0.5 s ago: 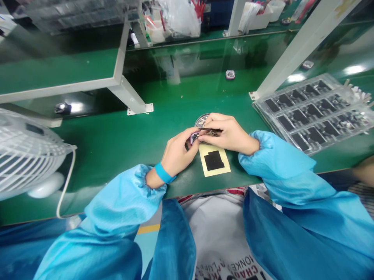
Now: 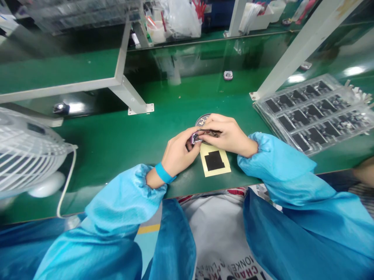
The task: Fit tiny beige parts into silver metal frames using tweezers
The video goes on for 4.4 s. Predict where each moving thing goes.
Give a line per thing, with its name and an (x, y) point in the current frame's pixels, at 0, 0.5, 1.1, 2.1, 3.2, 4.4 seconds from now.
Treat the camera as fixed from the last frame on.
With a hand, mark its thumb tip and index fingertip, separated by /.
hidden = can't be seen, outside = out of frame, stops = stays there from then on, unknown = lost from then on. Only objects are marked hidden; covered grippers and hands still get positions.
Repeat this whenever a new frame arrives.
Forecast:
black tweezers: (210, 133) (215, 120) (212, 128) (232, 98) (217, 131) (221, 135)
small silver metal frame: (195, 138) (196, 137) (196, 136) hidden (175, 90) (175, 90)
small silver metal frame: (228, 75) (228, 75) (228, 75) hidden (199, 147) (197, 145)
left hand: (199, 143)/(203, 130) (200, 142)/(202, 129) (202, 141)/(200, 128) (216, 85)/(219, 78) (205, 145)/(204, 143) (203, 142)/(201, 137)
right hand: (202, 134)/(198, 134) (204, 130)/(207, 128) (203, 131)/(203, 130) (230, 106)/(234, 111) (209, 146)/(209, 143) (209, 142)/(206, 141)

